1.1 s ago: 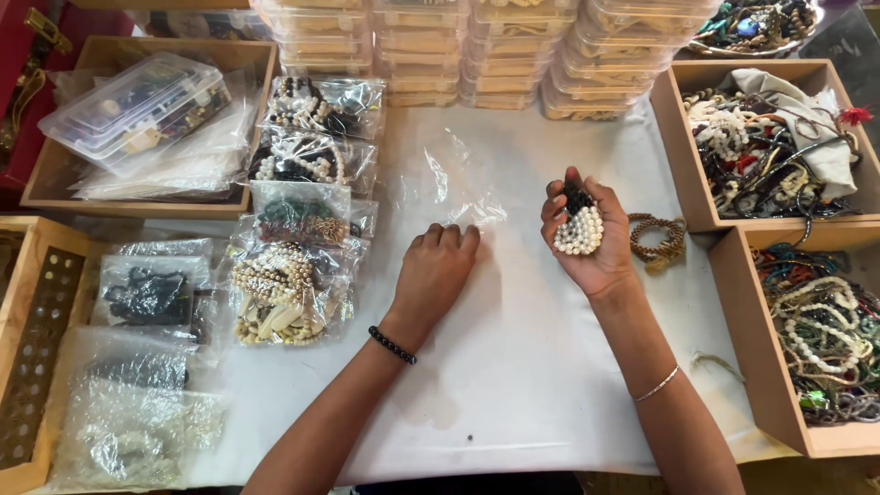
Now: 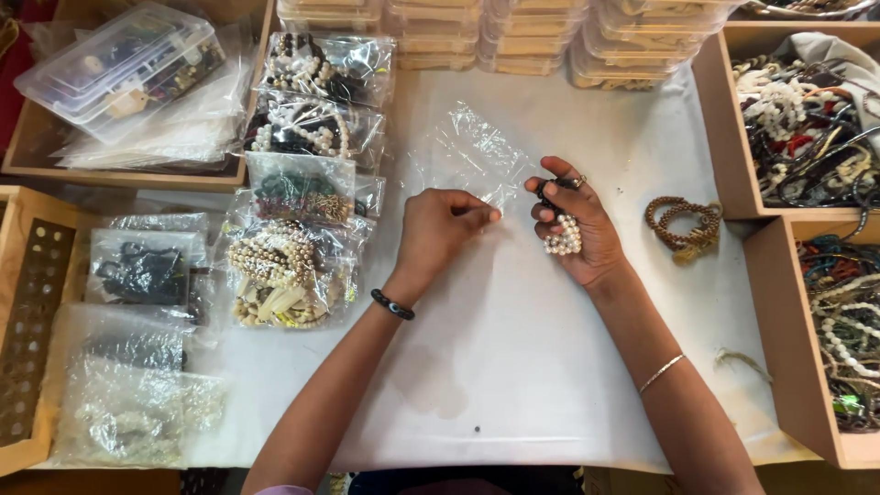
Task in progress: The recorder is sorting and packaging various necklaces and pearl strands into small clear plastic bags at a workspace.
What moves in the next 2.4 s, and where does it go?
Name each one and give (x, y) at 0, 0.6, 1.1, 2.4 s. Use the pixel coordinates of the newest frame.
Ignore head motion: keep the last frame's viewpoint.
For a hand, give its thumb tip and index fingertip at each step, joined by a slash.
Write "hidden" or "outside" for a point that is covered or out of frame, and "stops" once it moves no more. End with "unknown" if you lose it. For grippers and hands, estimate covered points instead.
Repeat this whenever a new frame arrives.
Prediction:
black and white bead strands: (561, 224) (549, 233) (533, 199) (549, 179)
small clear plastic bag: (478, 158) (459, 169) (467, 167) (507, 141)
left hand: (492, 216)/(489, 216) (508, 219)/(504, 204) (509, 201)/(501, 198) (530, 228)/(540, 205)
right hand: (550, 191)/(549, 166) (532, 194)/(514, 184) (552, 140)/(523, 164) (589, 180)/(602, 137)

